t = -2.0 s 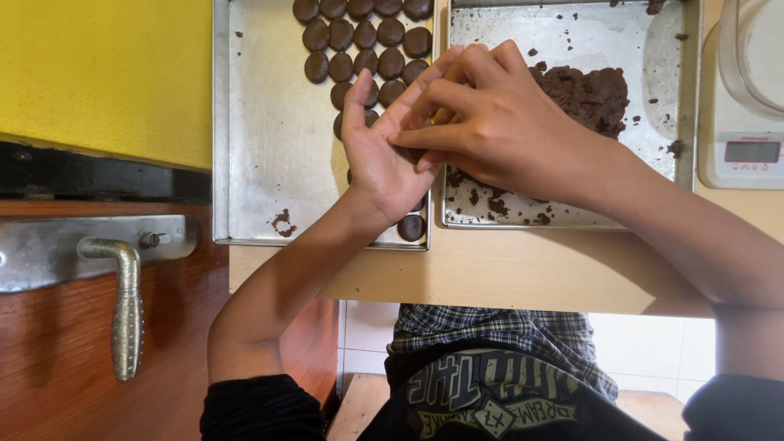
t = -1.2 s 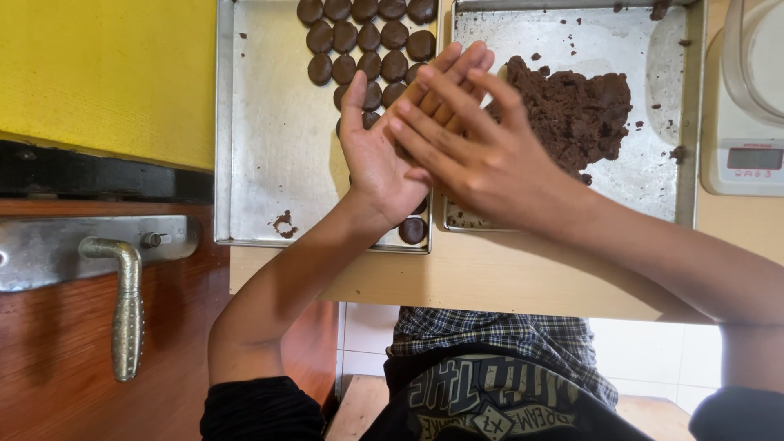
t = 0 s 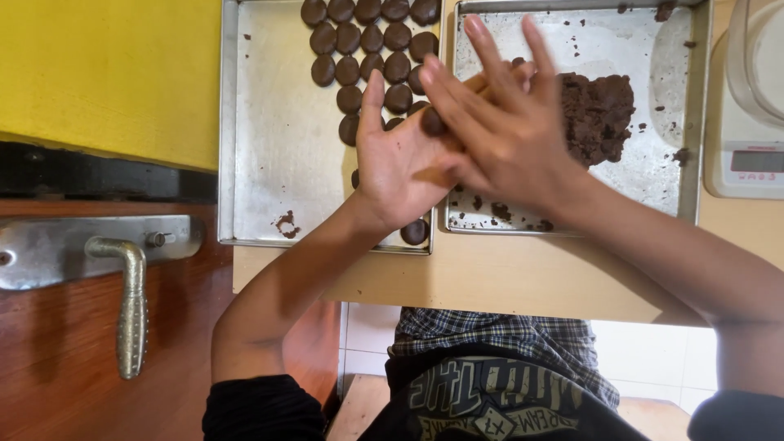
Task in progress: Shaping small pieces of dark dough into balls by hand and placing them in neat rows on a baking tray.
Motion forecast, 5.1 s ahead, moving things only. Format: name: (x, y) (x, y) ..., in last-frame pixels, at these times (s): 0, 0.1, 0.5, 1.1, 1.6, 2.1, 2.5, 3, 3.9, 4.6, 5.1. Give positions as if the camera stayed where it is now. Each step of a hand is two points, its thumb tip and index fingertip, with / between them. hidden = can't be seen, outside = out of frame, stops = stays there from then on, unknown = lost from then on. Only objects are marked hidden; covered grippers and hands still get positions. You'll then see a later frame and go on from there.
small dark dough ball: (434, 120) hidden hidden hidden hidden hidden (414, 148) hidden hidden (371, 96) (338, 159)
left hand: (375, 72)/(486, 69) (373, 72)/(491, 71) (364, 70)/(494, 66) (364, 68)/(490, 66) (372, 72)/(488, 78) (360, 68)/(477, 60) (367, 76)/(443, 84) (370, 240)/(330, 116) (334, 64)/(438, 36) (182, 54)/outside (167, 69)/(219, 7)
right hand: (426, 194)/(418, 93) (412, 240)/(388, 149) (422, 239)/(391, 165) (436, 236)/(403, 174) (426, 204)/(400, 147) (440, 183)/(415, 133) (450, 174)/(408, 51) (377, 236)/(334, 109) (380, 188)/(346, 43) (375, 101)/(367, 71) (344, 156)/(349, 150)

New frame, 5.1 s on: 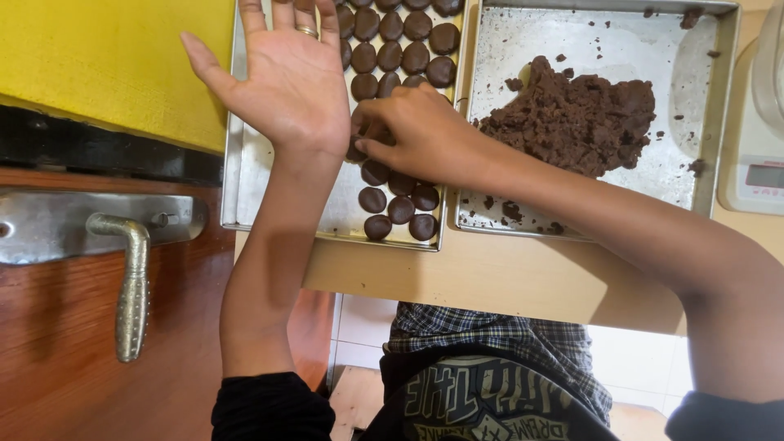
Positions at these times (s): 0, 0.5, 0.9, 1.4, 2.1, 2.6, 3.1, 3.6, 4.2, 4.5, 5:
small dark dough ball: hidden hidden hidden hidden (557, 75) (565, 73) (477, 151) (466, 138) stops
left hand: (186, 38)/outside (214, 36)/outside (237, 33)/outside (355, 25)/(429, 12) (420, 62)/(485, 67) (422, 77)/(479, 81) (444, 66)/(541, 68) (451, 65)/(513, 76) (435, 66)/(514, 75) (415, 67)/(511, 63) (419, 69)/(507, 68)
right hand: (360, 145)/(365, 139) (369, 149)/(368, 140) (496, 73)/(482, 64) (557, 75)/(540, 56) (564, 83)/(559, 87) (563, 89)/(558, 79) (493, 158)/(486, 145) (600, 67)/(600, 57) (586, 51)/(590, 41) (590, 78)/(589, 63) (574, 93)/(567, 82)

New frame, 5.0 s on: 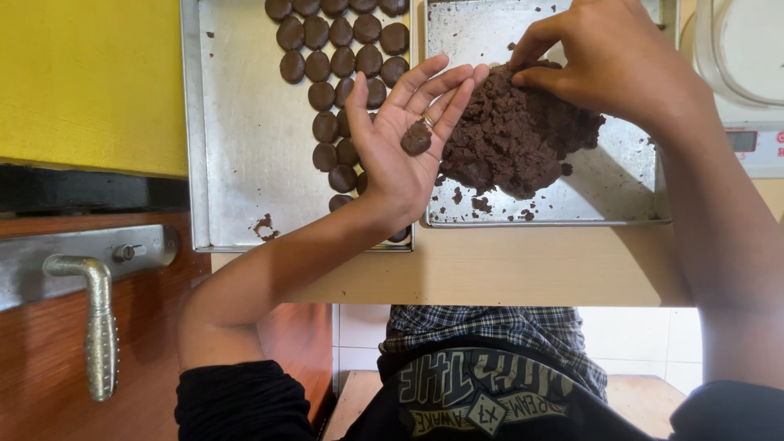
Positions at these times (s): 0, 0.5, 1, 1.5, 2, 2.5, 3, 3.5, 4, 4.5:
small dark dough ball: (416, 138) (415, 137) (419, 143) (413, 146) hidden hidden hidden hidden hidden (455, 117)
left hand: (359, 74)/(446, 64) (358, 75)/(440, 68) (353, 74)/(451, 51) (349, 76)/(449, 47) (353, 65)/(464, 43) (351, 63)/(463, 42) (364, 57)/(485, 46) (355, 58)/(501, 48) (356, 62)/(499, 58) (365, 62)/(510, 64)
right hand: (524, 80)/(516, 70) (545, 40)/(548, 36) (422, 153)/(419, 125) (433, 124)/(413, 143) (410, 212)/(391, 139) (422, 151)/(409, 133) (430, 196)/(402, 126) (473, 195)/(436, 142) (446, 232)/(407, 154) (471, 184)/(437, 86)

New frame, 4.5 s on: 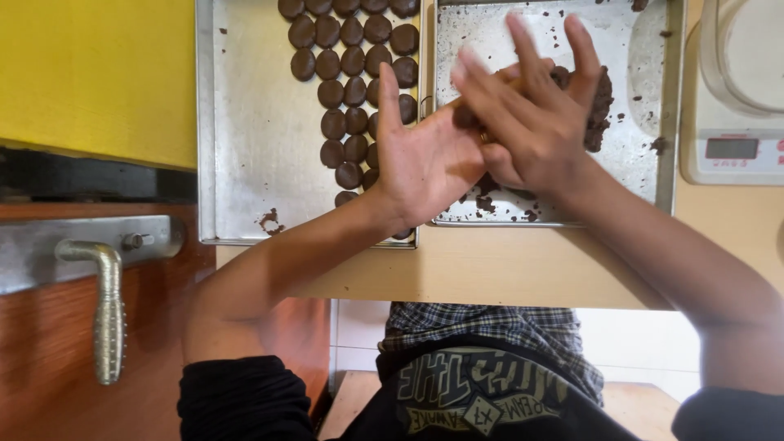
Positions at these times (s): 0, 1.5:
left hand: (379, 63)/(521, 68) (365, 58)/(498, 47)
right hand: (480, 184)/(448, 87) (475, 220)/(428, 144)

